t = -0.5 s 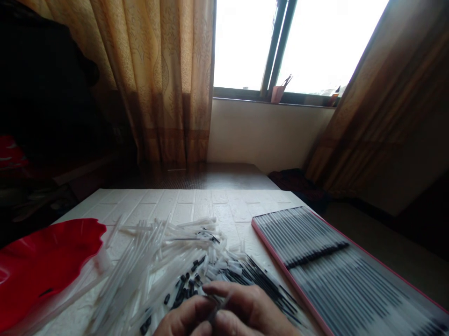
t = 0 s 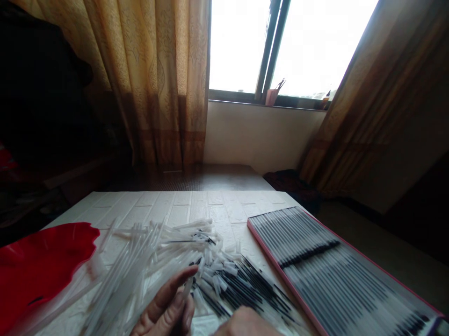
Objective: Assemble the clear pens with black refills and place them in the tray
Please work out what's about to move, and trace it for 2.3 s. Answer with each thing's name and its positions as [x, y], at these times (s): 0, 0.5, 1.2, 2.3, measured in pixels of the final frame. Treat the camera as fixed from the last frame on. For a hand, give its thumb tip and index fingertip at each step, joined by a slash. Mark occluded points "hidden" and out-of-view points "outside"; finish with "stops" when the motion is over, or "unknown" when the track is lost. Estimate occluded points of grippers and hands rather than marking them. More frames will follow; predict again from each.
clear pen barrel: hidden [172, 289] [165, 296] [167, 298]
right hand: outside [248, 292]/[245, 311] [237, 320]/[228, 315] [187, 286]/[189, 289]

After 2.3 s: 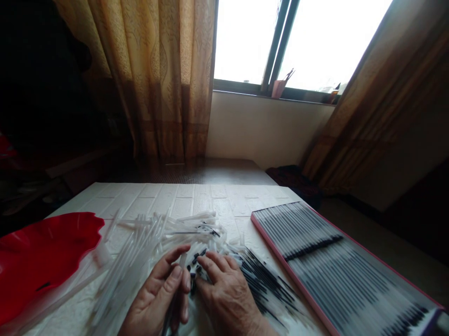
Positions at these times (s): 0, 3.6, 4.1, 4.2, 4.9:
clear pen barrel: [175, 287] [211, 305] [210, 301] [211, 307] [210, 300]
right hand: [193, 276]/[194, 279] [209, 293]/[214, 308] [213, 299]/[218, 311] [212, 297]/[226, 321] [226, 290]/[222, 295]

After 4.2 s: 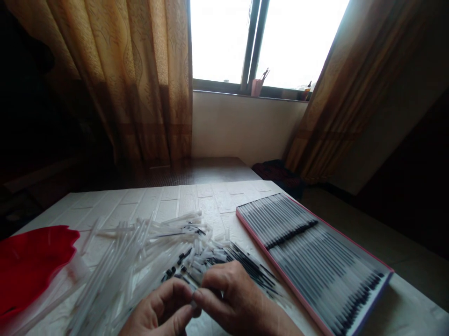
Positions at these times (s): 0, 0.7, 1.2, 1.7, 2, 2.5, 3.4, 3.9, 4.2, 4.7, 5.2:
clear pen barrel: [192, 304] [191, 298] [195, 296] [191, 290] [193, 291] [196, 292] [191, 291] [162, 290] [154, 279] [149, 276] [149, 274]
black pen end plug: hidden [200, 281] [205, 275] [210, 269] [212, 270] [211, 271] [209, 272] [121, 308] [113, 276] [105, 276] [104, 276]
right hand: [193, 294]/[207, 315] [207, 286]/[203, 291] [212, 267]/[232, 283] [212, 268]/[208, 272] [212, 268]/[215, 279] [211, 262]/[226, 282] [212, 261]/[202, 268] [212, 275]/[202, 269] [206, 267]/[200, 268] [198, 272]/[197, 269] [195, 275]/[203, 271]

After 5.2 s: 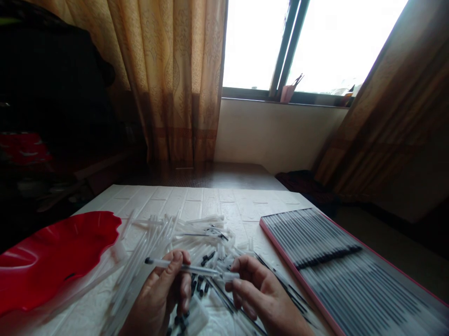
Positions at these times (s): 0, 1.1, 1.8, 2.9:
clear pen barrel: [184, 268] [189, 279] [190, 278] [356, 289]
black pen end plug: [148, 260] [154, 271] [157, 271] outside
clear pen cap: [231, 276] [219, 286] [216, 284] [338, 246]
left hand: [187, 255]/[190, 262] [195, 268]/[200, 283] [195, 266]/[201, 282] [218, 297]/[222, 285]
right hand: [226, 279]/[230, 276] [221, 285]/[208, 297] [219, 281]/[208, 292] [333, 253]/[319, 234]

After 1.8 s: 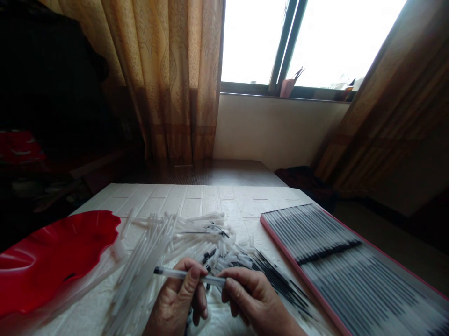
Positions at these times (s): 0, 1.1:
clear pen barrel: [192, 276] [357, 283]
black pen end plug: [158, 271] [379, 330]
clear pen cap: [218, 282] [339, 241]
left hand: [196, 265]/[203, 280] [221, 295]/[224, 283]
right hand: [221, 279]/[210, 290] [334, 249]/[320, 230]

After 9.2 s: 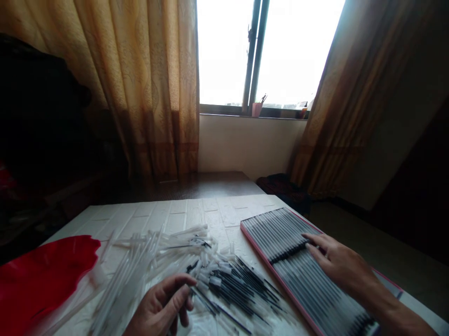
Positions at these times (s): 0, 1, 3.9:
clear pen barrel: hidden [129, 266] [163, 268]
right hand: [308, 245]/[298, 237] [223, 301]/[216, 307] [215, 279]/[207, 282]

